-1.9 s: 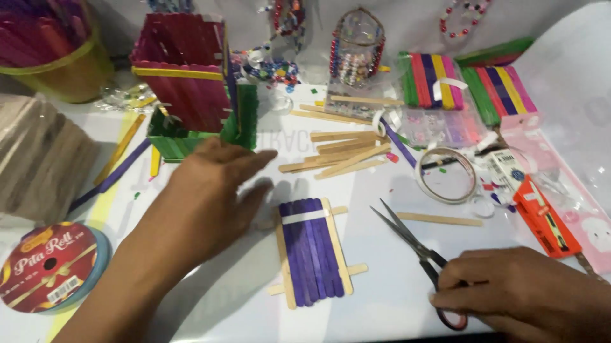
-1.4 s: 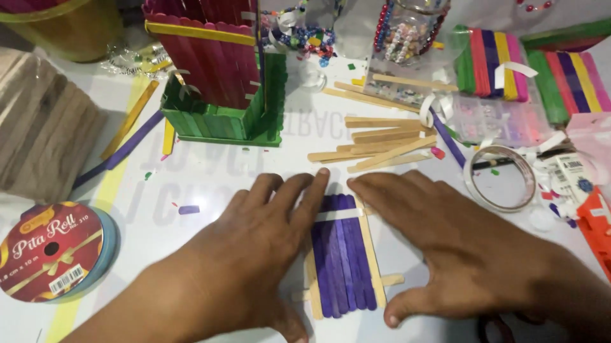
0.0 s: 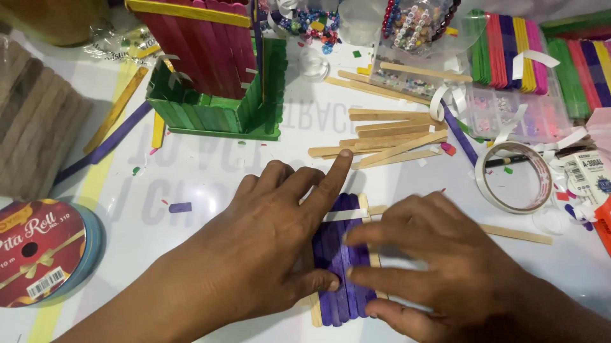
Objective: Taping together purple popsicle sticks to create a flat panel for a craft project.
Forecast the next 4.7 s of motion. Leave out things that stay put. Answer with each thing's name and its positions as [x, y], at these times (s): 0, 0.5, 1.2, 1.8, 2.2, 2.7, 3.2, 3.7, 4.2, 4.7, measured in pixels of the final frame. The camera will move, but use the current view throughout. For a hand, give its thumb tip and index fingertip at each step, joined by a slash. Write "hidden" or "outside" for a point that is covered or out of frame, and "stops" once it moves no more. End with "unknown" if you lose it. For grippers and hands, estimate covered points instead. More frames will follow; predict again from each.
left hand: [334, 286]/[346, 154] [333, 285]/[342, 158] [336, 284]/[342, 182] [342, 266]/[332, 194] [342, 269]/[328, 201] [340, 267]/[331, 199] [341, 268]/[336, 183] [339, 270]/[335, 195] [347, 283]/[339, 184] [348, 285]/[340, 179]
right hand: [361, 306]/[355, 278] [348, 300]/[345, 302] [376, 287]/[362, 271] [357, 307]/[360, 300] [353, 306]/[361, 302] [358, 313]/[355, 304] [359, 317]/[355, 305] [359, 318]/[361, 312] [354, 312]/[360, 310] [355, 313]/[356, 304]

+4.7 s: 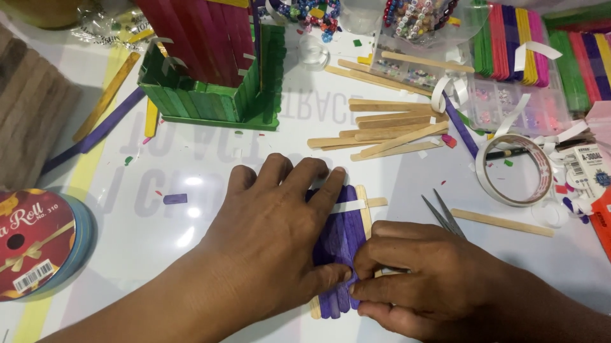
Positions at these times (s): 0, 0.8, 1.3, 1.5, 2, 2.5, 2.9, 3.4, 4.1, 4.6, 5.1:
left hand: [346, 277]/[339, 170] [329, 277]/[340, 176] [318, 274]/[327, 171] [315, 268]/[329, 171] [342, 271]/[336, 167] [343, 271]/[339, 167] [343, 267]/[336, 167] [334, 205]/[319, 192] [332, 177]/[297, 226] [338, 186]/[303, 227] [353, 267]/[347, 167]
right hand: [354, 305]/[355, 296] [385, 274]/[376, 277] [363, 309]/[363, 292] [357, 308]/[363, 295] [357, 301]/[358, 296] [352, 294]/[358, 294] [391, 278]/[374, 268] [384, 328]/[429, 307] [368, 316]/[429, 297] [366, 315]/[431, 297] [393, 324]/[449, 297]

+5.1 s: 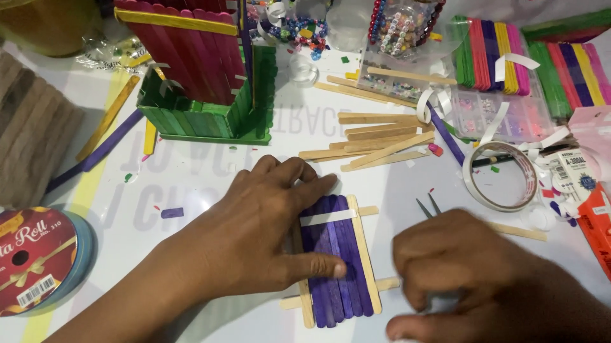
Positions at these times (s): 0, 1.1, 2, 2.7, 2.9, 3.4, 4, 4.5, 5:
left hand: [343, 276]/[337, 178] [335, 279]/[334, 175] [326, 286]/[337, 179] [327, 283]/[340, 189] [330, 287]/[339, 190] [341, 286]/[330, 180] [344, 281]/[336, 194] [341, 285]/[332, 182] [335, 280]/[332, 193]
right hand: [379, 330]/[431, 303] [347, 318]/[345, 313] [343, 308]/[340, 306] [349, 321]/[341, 310] [373, 288]/[358, 274] [472, 191]/[463, 176] [377, 245]/[365, 208] [375, 238]/[366, 203] [376, 234]/[369, 198]

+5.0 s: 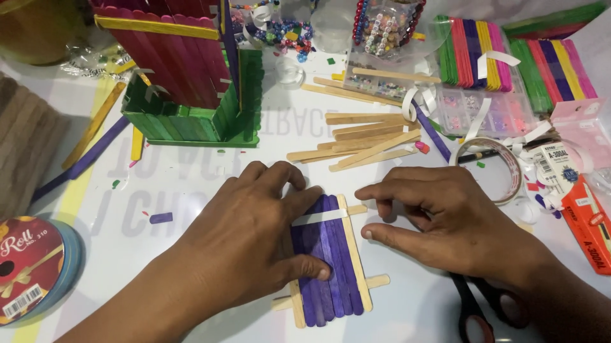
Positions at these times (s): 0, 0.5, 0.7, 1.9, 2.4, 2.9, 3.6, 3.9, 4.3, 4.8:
roll of white tape: [485, 171] [485, 171] [485, 171] [485, 171] [485, 170] [474, 201] [416, 225] [407, 224] [417, 209] [406, 215]
curled scrap of white tape: hidden hidden hidden hidden hidden hidden [349, 160] [346, 158] [428, 171] [424, 147]
left hand: [326, 280]/[321, 193] [325, 281]/[319, 195] [325, 281]/[320, 193] [284, 207]/[314, 185] [281, 207]/[314, 182] [347, 232]/[351, 156] [399, 245]/[376, 166] [409, 266]/[379, 160] [389, 295]/[426, 271] [401, 293]/[433, 295]
right hand: [364, 232]/[356, 197] [367, 232]/[356, 196] [373, 232]/[363, 195] [487, 107]/[482, 84] [490, 160]/[495, 135] [468, 166]/[448, 156] [395, 179]/[391, 172] [392, 177]/[387, 167] [472, 183]/[452, 150] [447, 222]/[444, 213]

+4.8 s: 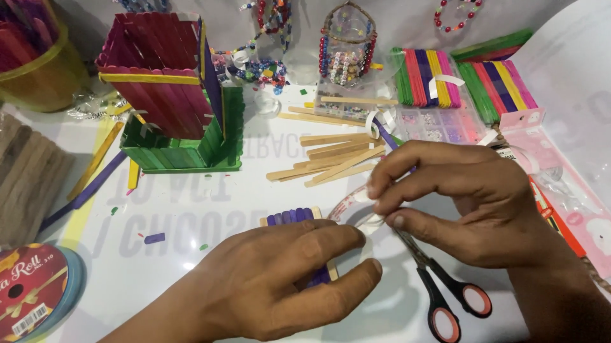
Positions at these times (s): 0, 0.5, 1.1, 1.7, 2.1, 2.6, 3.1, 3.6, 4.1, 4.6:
roll of white tape: [353, 214] [361, 203] [350, 238] [380, 229] [389, 216] [429, 246] [428, 264] [338, 276] [348, 269] [353, 270]
purple popsicle stick panel: [301, 265] [301, 265] [301, 265] [301, 265] [301, 265] [301, 265] [301, 265] [299, 278] stops
curled scrap of white tape: [382, 160] [435, 87] [412, 111] stops
short strip of white tape: hidden hidden hidden [333, 214] [342, 217] [370, 258] [363, 281] hidden hidden hidden
left hand: [345, 276]/[370, 275] [343, 261]/[351, 239] [355, 274]/[327, 200] [301, 210]/[311, 200] [289, 218]/[275, 193] [292, 259]/[276, 264] [288, 265]/[273, 273] [295, 262]/[285, 269] [286, 249]/[282, 267] [291, 257]/[290, 269]
right hand: [384, 218]/[380, 210] [443, 111]/[441, 94] [375, 328]/[341, 197] [347, 238]/[333, 212] [359, 210]/[349, 220] [392, 255]/[378, 270] [385, 280]/[375, 290] [320, 334]/[323, 333] [319, 327]/[332, 328] [326, 327]/[336, 329]

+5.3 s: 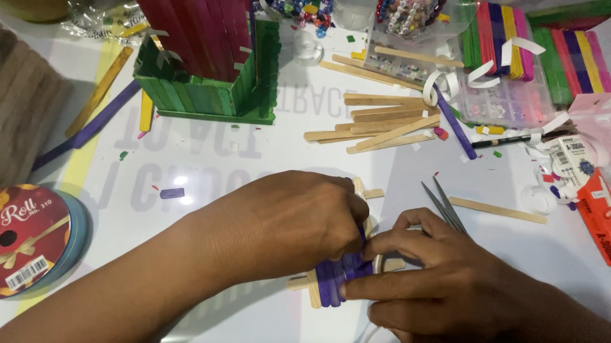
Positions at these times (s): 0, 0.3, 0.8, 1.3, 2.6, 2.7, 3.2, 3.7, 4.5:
roll of white tape: [399, 254] [396, 254] [395, 255] [394, 259] [490, 266] [489, 259] [424, 267] [419, 278] [403, 266]
short strip of white tape: hidden hidden hidden hidden [464, 264] [407, 262] [352, 292] [343, 292] [338, 282]
left hand: [327, 230]/[328, 249] [325, 232]/[322, 250] [330, 231]/[322, 247] [331, 237]/[326, 251] [330, 230]/[317, 246] [320, 226]/[313, 245] [336, 236]/[326, 237] [318, 231]/[319, 241] [332, 264]/[320, 266]
right hand: [373, 317]/[375, 316] [374, 318]/[368, 315] [363, 312]/[366, 312] [359, 309]/[370, 312] [438, 282]/[420, 264] [435, 270]/[414, 269] [379, 282]/[395, 299] [362, 286]/[372, 299] [360, 277]/[372, 302]

